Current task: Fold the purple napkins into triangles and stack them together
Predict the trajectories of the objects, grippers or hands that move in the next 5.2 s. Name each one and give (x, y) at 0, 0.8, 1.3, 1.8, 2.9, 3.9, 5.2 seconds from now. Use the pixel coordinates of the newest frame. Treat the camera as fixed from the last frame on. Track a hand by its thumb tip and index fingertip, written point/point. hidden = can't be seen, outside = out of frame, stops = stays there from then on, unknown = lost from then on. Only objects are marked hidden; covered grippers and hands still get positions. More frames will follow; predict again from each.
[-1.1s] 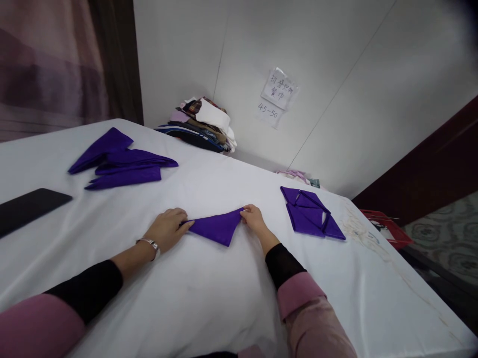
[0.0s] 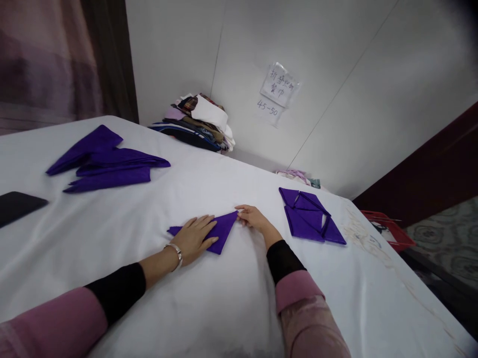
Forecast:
purple triangular cloth napkin: (213, 232) (213, 233) (213, 233) (212, 234) (210, 237) (204, 236) (213, 235)
left hand: (216, 238)/(218, 223) (216, 239)/(218, 225) (216, 240)/(218, 225) (211, 240)/(214, 224) (176, 237)/(172, 240) (168, 243)/(178, 233) (218, 250)/(216, 226)
right hand: (237, 215)/(234, 211) (238, 214)/(239, 214) (225, 221)/(223, 212) (213, 235)/(213, 216) (216, 233)/(215, 214) (212, 235)/(212, 215) (236, 202)/(240, 195)

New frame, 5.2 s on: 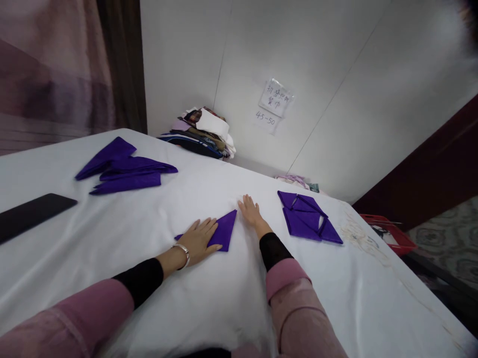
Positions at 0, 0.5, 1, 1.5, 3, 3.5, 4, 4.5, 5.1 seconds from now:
left hand: (221, 245)/(219, 225) (221, 246)/(219, 225) (221, 245)/(219, 225) (221, 244)/(221, 225) (193, 242)/(194, 232) (183, 241)/(181, 243) (176, 238)/(180, 243) (171, 238)/(181, 241) (202, 240)/(207, 227)
right hand: (237, 203)/(241, 196) (218, 215)/(221, 204) (236, 208)/(239, 215) (232, 211)/(235, 215) unknown

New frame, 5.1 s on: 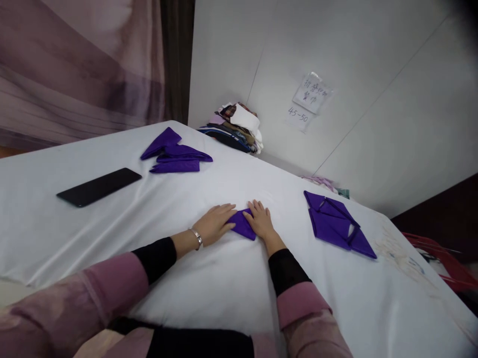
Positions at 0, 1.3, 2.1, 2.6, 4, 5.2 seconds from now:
left hand: (233, 224)/(237, 212) (248, 237)/(245, 215) (247, 238)/(245, 215) (246, 238)/(245, 215) (248, 237)/(247, 214) (214, 225)/(215, 214)

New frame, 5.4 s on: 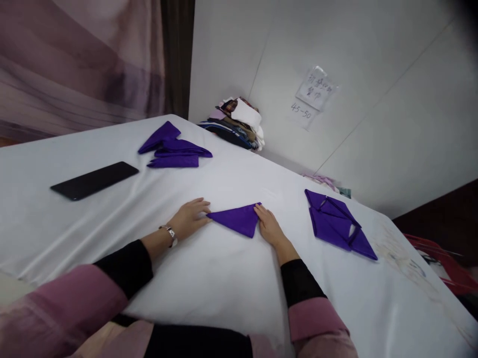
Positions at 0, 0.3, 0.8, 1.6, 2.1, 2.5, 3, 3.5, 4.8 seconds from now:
purple triangular cloth napkin: (240, 219) (240, 220) (241, 221) (239, 219) (236, 207) stops
left hand: (210, 218)/(210, 214) (212, 218)/(210, 216) (213, 215)/(210, 221) (210, 225)/(229, 215) (222, 203)/(218, 212) (218, 206)/(208, 210) (210, 213)/(210, 210) (206, 210)/(207, 209) (202, 211)/(205, 210)
right hand: (263, 223)/(253, 207) (263, 223)/(253, 207) (263, 223)/(252, 208) (257, 223)/(250, 209) (253, 220)/(250, 208) (254, 215)/(254, 209) (255, 217)/(256, 213) (255, 217)/(255, 216) (255, 218)/(255, 217)

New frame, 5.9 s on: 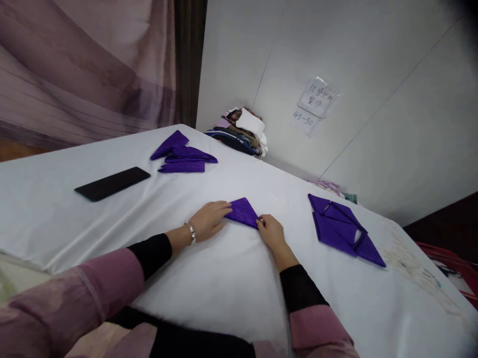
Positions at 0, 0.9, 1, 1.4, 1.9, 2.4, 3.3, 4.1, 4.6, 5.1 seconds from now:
left hand: (224, 222)/(233, 211) (245, 217)/(247, 204) (246, 217)/(248, 206) (244, 218)/(247, 206) (238, 220)/(247, 208) (241, 217)/(247, 207) (209, 211)/(213, 201) (210, 209)/(211, 212) (209, 210)/(212, 213) (206, 211)/(211, 214)
right hand: (258, 220)/(257, 219) (257, 220)/(257, 219) (257, 220)/(257, 219) (262, 225)/(262, 223) (230, 214)/(233, 201) (234, 216)/(241, 201) unknown

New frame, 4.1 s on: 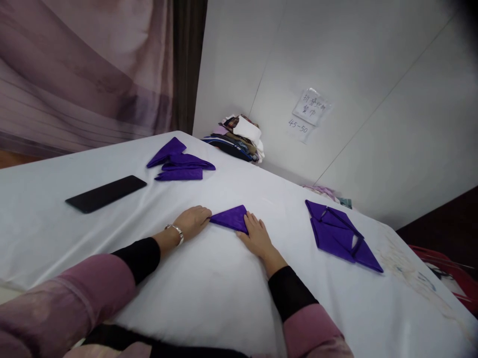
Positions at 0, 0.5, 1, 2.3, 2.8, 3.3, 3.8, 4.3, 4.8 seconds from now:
left hand: (209, 218)/(210, 221) (208, 220)/(211, 222) (205, 220)/(210, 223) (242, 226)/(241, 209) (235, 225)/(241, 212) (242, 226)/(242, 211) stops

